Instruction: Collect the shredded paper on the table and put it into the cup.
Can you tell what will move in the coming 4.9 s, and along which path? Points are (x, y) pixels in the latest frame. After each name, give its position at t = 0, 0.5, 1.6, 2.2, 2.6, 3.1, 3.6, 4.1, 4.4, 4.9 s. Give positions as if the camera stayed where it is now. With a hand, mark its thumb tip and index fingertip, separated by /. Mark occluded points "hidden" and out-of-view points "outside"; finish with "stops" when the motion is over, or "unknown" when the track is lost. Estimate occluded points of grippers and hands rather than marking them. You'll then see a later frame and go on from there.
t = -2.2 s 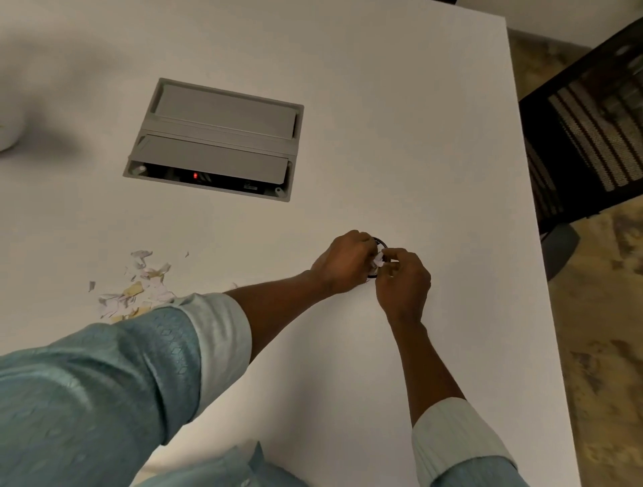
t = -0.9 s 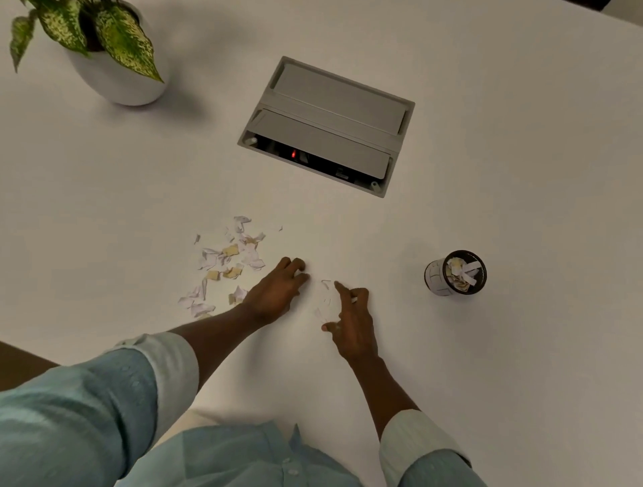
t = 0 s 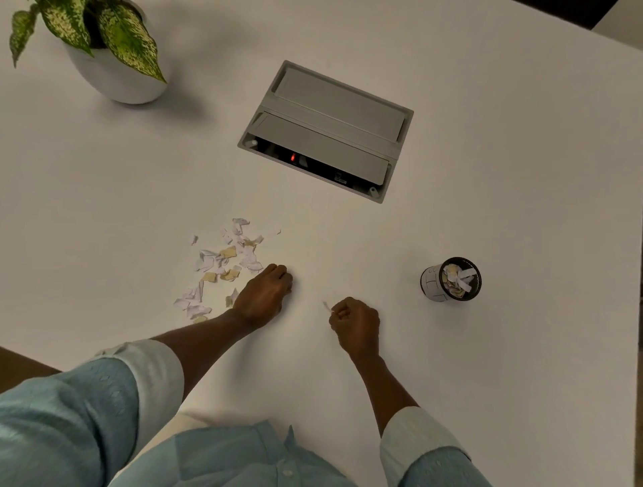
white paper scraps: (330, 307) (440, 273) hidden hidden hidden hidden hidden hidden hidden hidden
tan paper scrap: (287, 280) (383, 278) hidden hidden hidden hidden hidden hidden hidden hidden
bunch of white paper scraps: (192, 302) (192, 302) (192, 302) (192, 302) (192, 302) (197, 303) (203, 304) (284, 275) (383, 270) (466, 279)
bunch of white and tan paper scraps: (232, 298) (232, 298) (232, 298) (232, 298) (232, 298) (227, 285) (247, 288) (321, 281) (420, 283) (488, 289)
left hand: (280, 287)/(281, 291) (381, 275)/(379, 274) (400, 266)/(404, 265) (244, 319)/(227, 288) (202, 329)/(179, 290) unknown
right hand: (337, 317)/(335, 315) (442, 281)/(444, 282) (449, 277)/(448, 269) (297, 301)/(296, 287) (242, 315)/(245, 284) (228, 294)/(224, 274) (243, 294)/(240, 289) (313, 282)/(319, 277) (412, 282)/(419, 279) (477, 291)/(485, 280)

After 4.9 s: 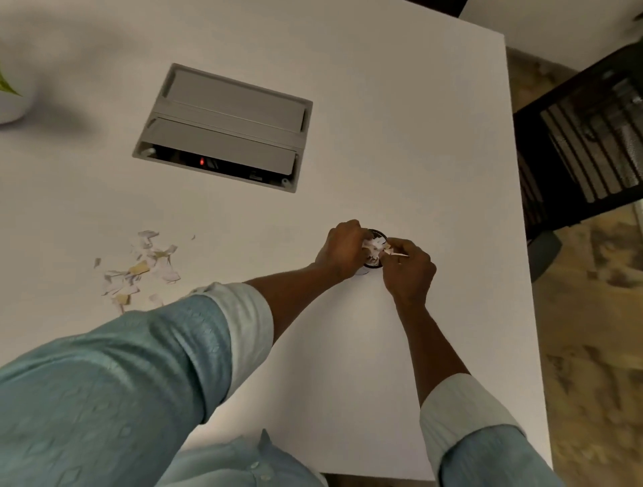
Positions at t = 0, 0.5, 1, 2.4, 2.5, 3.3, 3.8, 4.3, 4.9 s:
bunch of white and tan paper scraps: (392, 252) (376, 251) (362, 252) hidden hidden hidden hidden hidden hidden
bunch of mixed paper scraps: hidden hidden (136, 281) (148, 286) (154, 284) (322, 255) (374, 249) (370, 248) (370, 242)
left hand: (366, 248)/(368, 236) (351, 243)/(352, 244) (195, 294)/(174, 280) (125, 304)/(129, 305) (133, 301)/(137, 302) (309, 261)/(303, 257) (363, 242)/(365, 241) (354, 237)/(362, 235) (319, 292)/(299, 243)
right hand: (384, 256)/(389, 245) (383, 258)/(377, 242) (253, 282)/(253, 259) (177, 281)/(170, 279) (181, 282)/(173, 280) (332, 258)/(334, 254) (381, 259)/(380, 252) (378, 264)/(379, 244) (365, 267)/(368, 246)

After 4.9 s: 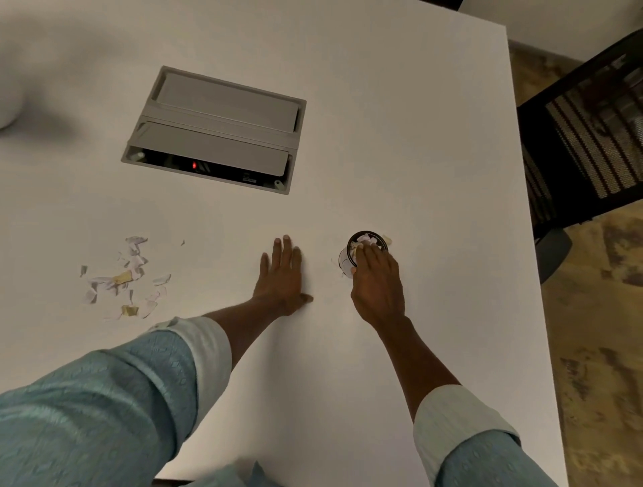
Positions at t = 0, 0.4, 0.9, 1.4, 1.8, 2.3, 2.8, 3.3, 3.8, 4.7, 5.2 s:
small tan paper scrap: (387, 240) (387, 240) (387, 240) (387, 240) (390, 250) (396, 257) (363, 244) hidden hidden hidden hidden
left hand: (313, 297)/(292, 246) (316, 333)/(293, 248) (317, 332)/(293, 246) (314, 333)/(294, 245) stops
right hand: (360, 271)/(363, 248) (358, 271)/(364, 251) (354, 257)/(361, 251) (393, 254)/(392, 239) (391, 256)/(389, 255) (399, 257)/(402, 256) (350, 274)/(348, 270) (331, 282)/(339, 267) (331, 286)/(338, 296) (366, 261)/(368, 246) (341, 256)/(359, 248)

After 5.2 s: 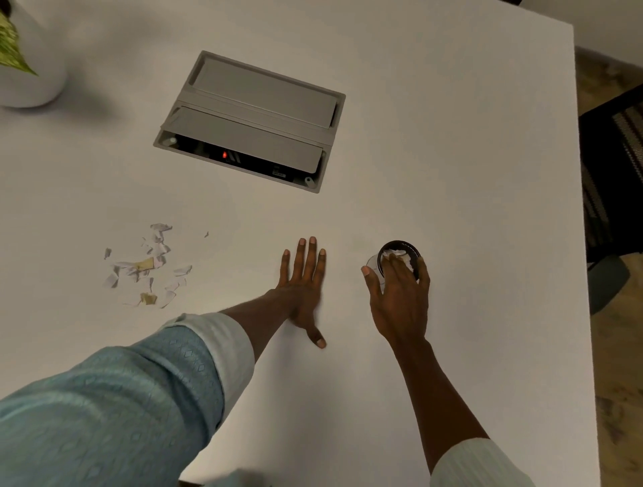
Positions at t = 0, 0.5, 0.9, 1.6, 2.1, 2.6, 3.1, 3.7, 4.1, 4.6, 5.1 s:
small bunch of paper scraps: (157, 296) (157, 296) (157, 296) (157, 296) (157, 296) (151, 295) (177, 300) (231, 300) (323, 277) (404, 265) (394, 264)
left hand: (330, 347)/(319, 249) (329, 343)/(317, 249) (324, 344)/(319, 250) (175, 293)/(173, 291) (153, 313)/(136, 270) (126, 303)/(130, 308) (134, 296)/(132, 311) (162, 312)/(169, 314) (273, 281)/(277, 281) (386, 258)/(394, 257) (363, 259)/(375, 257)
right hand: (373, 267)/(391, 259) (367, 274)/(393, 258) (373, 293)/(389, 273) (206, 302)/(214, 279) (162, 309)/(178, 264) (168, 299)/(168, 291) (191, 302)/(189, 304) (234, 305)/(234, 307) (325, 284)/(329, 284) (420, 273)/(417, 269) (414, 279)/(410, 265)

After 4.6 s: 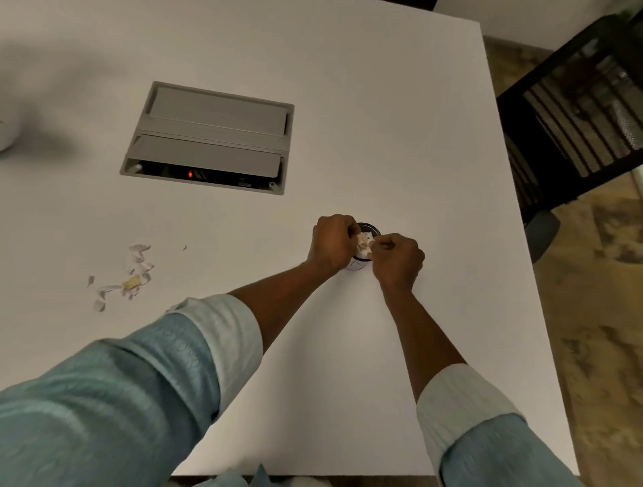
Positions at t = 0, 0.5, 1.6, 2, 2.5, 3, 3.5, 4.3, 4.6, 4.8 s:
bunch of white and tan paper shreds: (132, 283) (132, 283) (132, 283) (128, 288) (143, 297) (186, 286) (234, 269) (368, 240) (364, 244) (362, 243)
left hand: (348, 237)/(355, 236) (328, 241)/(338, 238) (113, 307)/(92, 274) (98, 306)/(109, 304) (122, 309)/(119, 280) (128, 313)/(134, 309) (206, 276)/(203, 278) (359, 243)/(358, 236) (357, 250)/(360, 228) (313, 248)/(311, 240)
right hand: (379, 246)/(376, 243) (374, 251)/(369, 240) (132, 302)/(139, 263) (133, 296)/(124, 271) (147, 295)/(145, 289) (186, 294)/(181, 288) (249, 276)/(247, 271) (382, 246)/(377, 237) (377, 246)/(376, 236) (342, 245)/(342, 236)

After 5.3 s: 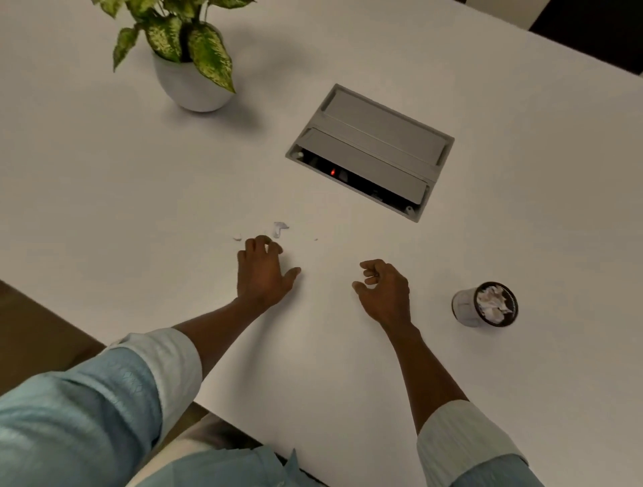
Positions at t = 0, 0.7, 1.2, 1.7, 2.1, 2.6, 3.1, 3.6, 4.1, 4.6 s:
tiny white paper bits: (290, 273) (290, 273) (277, 272) (274, 285) (287, 296) (364, 311) (499, 305) (507, 311) (502, 307) (495, 303)
left hand: (296, 271)/(277, 252) (269, 258)/(270, 242) (252, 269)/(260, 264) (252, 276)/(259, 274) (250, 292)/(262, 287) (339, 303)/(352, 300) (468, 293)/(481, 297) (492, 302)/(498, 300) (408, 276)/(421, 274) (267, 286)/(268, 263)
right hand: (355, 285)/(362, 268) (306, 265)/(309, 237) (282, 312)/(283, 286) (295, 328)/(287, 322) (310, 320)/(304, 315) (373, 326)/(373, 320) (509, 319)/(507, 309) (526, 325)/(518, 309) (481, 302)/(475, 291) (347, 276)/(347, 264)

